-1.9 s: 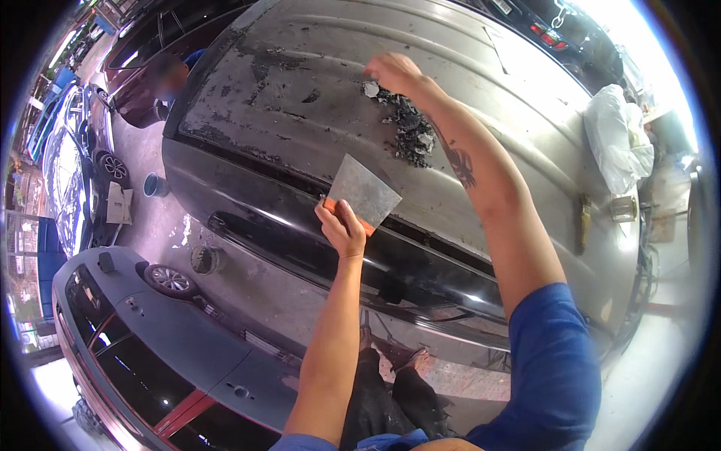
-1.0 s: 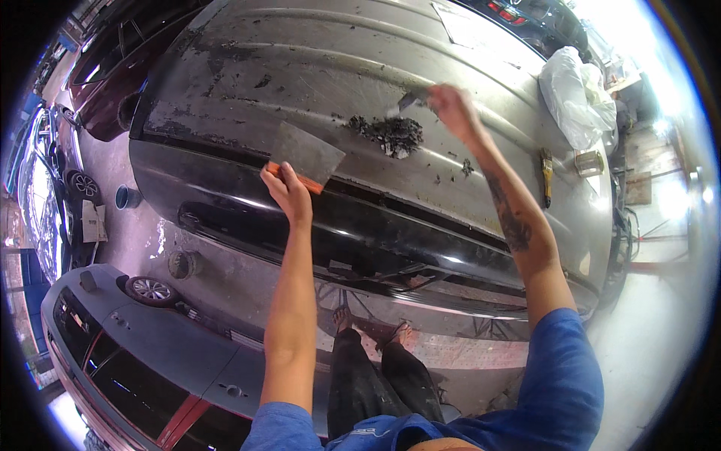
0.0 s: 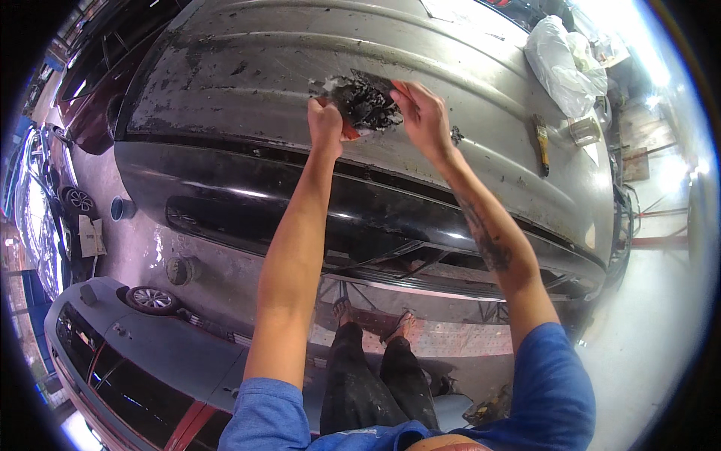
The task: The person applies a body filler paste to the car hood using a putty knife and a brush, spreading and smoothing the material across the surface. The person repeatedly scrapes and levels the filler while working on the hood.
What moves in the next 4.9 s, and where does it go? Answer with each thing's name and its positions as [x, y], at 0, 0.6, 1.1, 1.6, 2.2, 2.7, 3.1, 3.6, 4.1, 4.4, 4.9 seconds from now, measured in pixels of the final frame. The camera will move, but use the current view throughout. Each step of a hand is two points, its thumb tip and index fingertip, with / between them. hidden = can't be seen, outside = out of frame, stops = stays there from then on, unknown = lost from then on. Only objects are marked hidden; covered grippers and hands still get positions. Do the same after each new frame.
wide metal scraper with orange handle: [344, 110] [401, 83] [499, 56] [559, 25] [574, 35] [459, 85] [361, 168] [389, 117] [318, 131] [317, 133] [301, 101]
metal scraper with red-orange handle: [389, 96] [512, 149] [550, 153] [546, 159] [546, 159] [554, 157] [556, 206] [519, 156] [430, 124] [503, 175] [463, 111]
pile of dark paint scrapings: [363, 101] [417, 66] [520, 47] [575, 34] [577, 65] hidden hidden hidden hidden hidden hidden
left hand: [333, 100]/[333, 99] [386, 55]/[384, 51] [495, 35]/[502, 37] [562, 20]/[560, 10] [573, 33]/[572, 31] [454, 85]/[440, 79] [351, 166]/[347, 155] [376, 117]/[364, 115] [300, 133]/[293, 137] [298, 131]/[291, 129] [283, 95]/[278, 84]
right hand: [395, 94]/[391, 85] [527, 146]/[521, 147] [565, 160]/[559, 168] [555, 163]/[551, 172] [554, 163]/[551, 173] [568, 165]/[564, 171] [559, 203]/[560, 206] [522, 154]/[527, 155] [447, 119]/[456, 115] [505, 167]/[511, 157] [464, 105]/[468, 98]

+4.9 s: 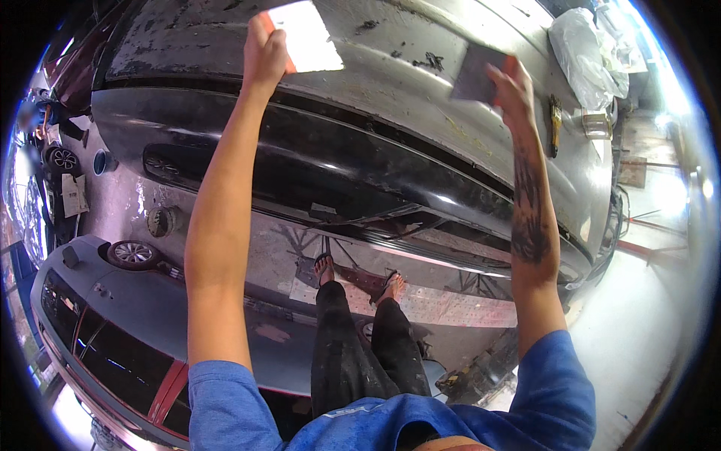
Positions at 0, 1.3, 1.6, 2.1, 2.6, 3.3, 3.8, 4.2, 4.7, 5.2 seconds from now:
wide metal scraper with orange handle: [302, 37] [233, 49] [234, 50] [236, 51] [238, 50] [242, 49] stops
metal scraper with red-orange handle: [483, 74] [452, 20] [356, 29] [345, 30] outside outside outside outside outside outside
left hand: [282, 29]/[277, 18] [222, 57]/[212, 69] [225, 61]/[214, 71] [225, 61]/[212, 71] [229, 62]/[216, 74] [232, 63]/[218, 71] stops
right hand: [485, 68]/[490, 62] [453, 28]/[444, 14] [394, 29]/[384, 21] [378, 30]/[366, 20] [363, 15]/[352, 7] [359, 10]/outside [367, 15]/[355, 4] [372, 14]/[358, 5] [381, 13]/[370, 5] [379, 10]/[368, 0]

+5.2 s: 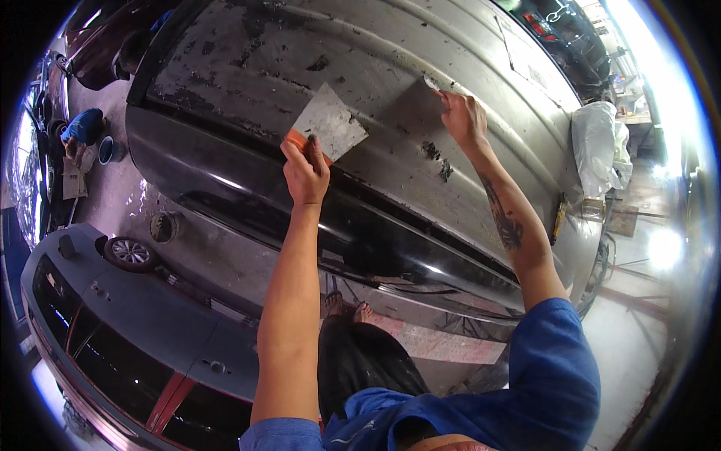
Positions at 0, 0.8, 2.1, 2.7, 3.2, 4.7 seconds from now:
wide metal scraper with orange handle: [327, 124] [325, 124] [235, 116] stops
metal scraper with red-orange handle: [434, 87] [412, 146] [336, 139] [303, 93] [281, 64] [242, 35]
left hand: [317, 137]/[300, 142] [314, 135]/[298, 142] [233, 132]/[229, 137] [236, 136]/[236, 143] [240, 135]/[237, 142] [245, 134]/[241, 145]
right hand: [450, 110]/[442, 96] [428, 161]/[418, 146] [330, 141]/[326, 135] [317, 89]/[316, 85] [304, 76]/[304, 72] [251, 43]/[255, 40]

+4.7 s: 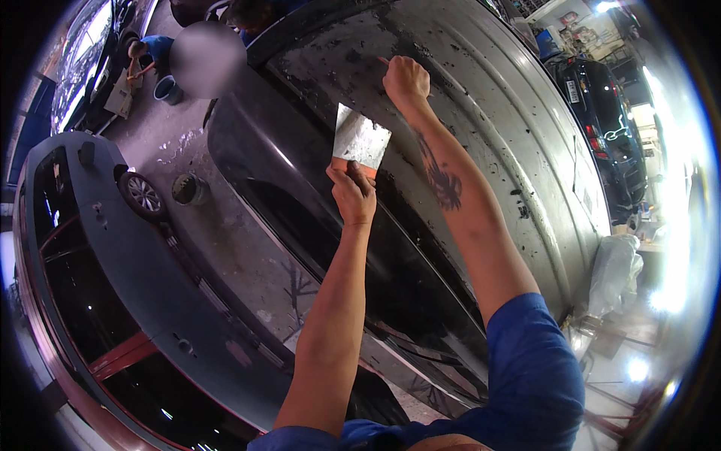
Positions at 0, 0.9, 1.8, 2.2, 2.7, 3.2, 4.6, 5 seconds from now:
wide metal scraper with orange handle: [359, 141] [356, 144] [350, 140] [348, 139] [349, 135] [350, 133] [345, 129] [384, 156]
metal scraper with red-orange handle: [385, 63] [431, 83] [451, 111] [501, 195] [490, 297] [478, 267] [520, 307] [515, 325]
left hand: [357, 160]/[347, 168] [352, 163]/[342, 168] [345, 156]/[338, 162] [343, 153]/[335, 159] [342, 148]/[334, 155] [342, 145]/[334, 153] [334, 138]/[323, 144] [377, 168]/[364, 167]
right hand: [391, 75]/[394, 74] [412, 74]/[408, 70] [452, 132]/[454, 132] [493, 210]/[495, 202] [489, 308]/[495, 296] [468, 284]/[475, 269] [517, 317]/[525, 308] [506, 332]/[513, 328]

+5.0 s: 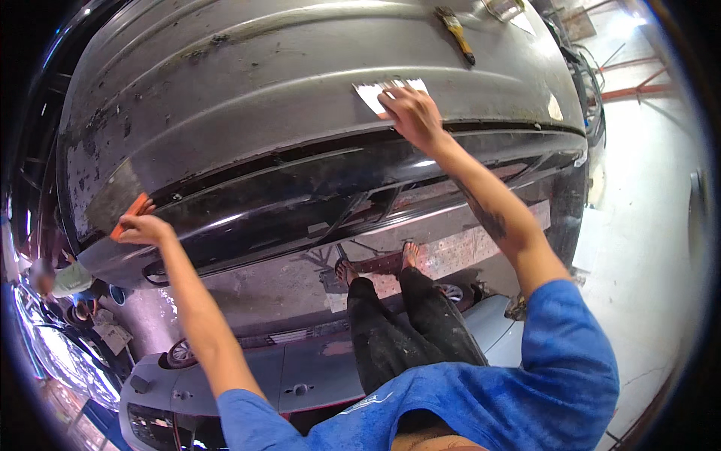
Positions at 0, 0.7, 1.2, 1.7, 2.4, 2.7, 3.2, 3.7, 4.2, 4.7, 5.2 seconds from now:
wide metal scraper with orange handle: [118, 203] [242, 147] [248, 136] [248, 136] [246, 136] [207, 157] [154, 171] [155, 169] [113, 234] [111, 224] [115, 230]
metal scraper with red-orange handle: [386, 97] [420, 93] [446, 106] [346, 69] [298, 67] [329, 95] [221, 83] [184, 76] [212, 168] [154, 112] [212, 123]
left hand: [122, 213]/[124, 220] [225, 168]/[229, 172] [236, 154]/[233, 157] [236, 155]/[235, 160] [236, 157]/[235, 162] [200, 181]/[189, 196] [145, 192]/[148, 195] [152, 188]/[156, 192] [117, 245]/[122, 243] [116, 238]/[123, 235] [120, 248]/[127, 241]
right hand: [389, 113]/[386, 103] [425, 107]/[415, 95] [449, 124]/[442, 108] [366, 72]/[355, 62] [314, 69]/[305, 66] [331, 112]/[324, 97] [228, 81]/[222, 83] [181, 78]/[182, 78] [226, 173]/[207, 168] [143, 112]/[141, 98] [210, 126]/[208, 108]

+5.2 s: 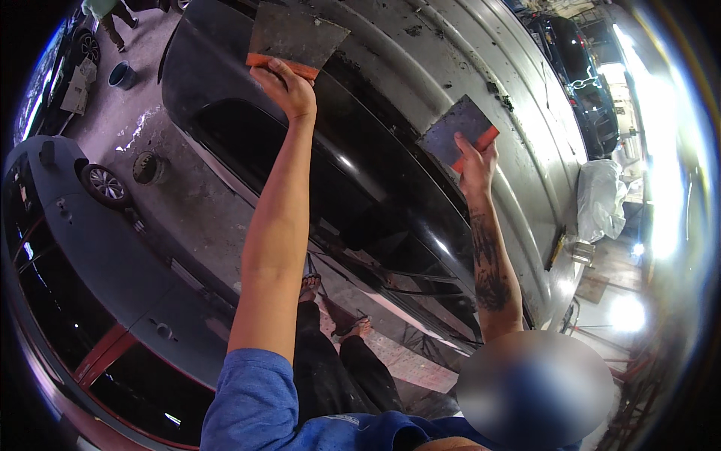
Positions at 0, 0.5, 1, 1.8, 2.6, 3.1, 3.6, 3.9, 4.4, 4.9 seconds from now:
wide metal scraper with orange handle: [293, 42] [287, 47] [276, 56] [274, 54] [256, 53] [252, 55] [249, 59] [247, 60] [247, 60] [256, 54]
metal scraper with red-orange handle: [460, 134] [400, 78] [383, 66] [385, 69] [340, 24] [336, 6] [319, 52] [297, 32] [280, 15] outside
left hand: [272, 58]/[277, 63] [262, 67]/[267, 67] [251, 77]/[253, 74] [255, 77]/[253, 74] [263, 67]/[255, 70] [259, 70]/[252, 74] [258, 75]/[254, 78] [257, 76]/[248, 79] [255, 76]/[256, 79] [261, 69]/[255, 74]
right hand: [459, 134]/[470, 125] [400, 80]/[406, 70] [385, 63]/[391, 59] [389, 74]/[399, 73] [347, 24]/[355, 24] outside/[343, 1] [332, 62]/[322, 43] [310, 40]/[306, 26] [303, 10]/[281, 8] outside

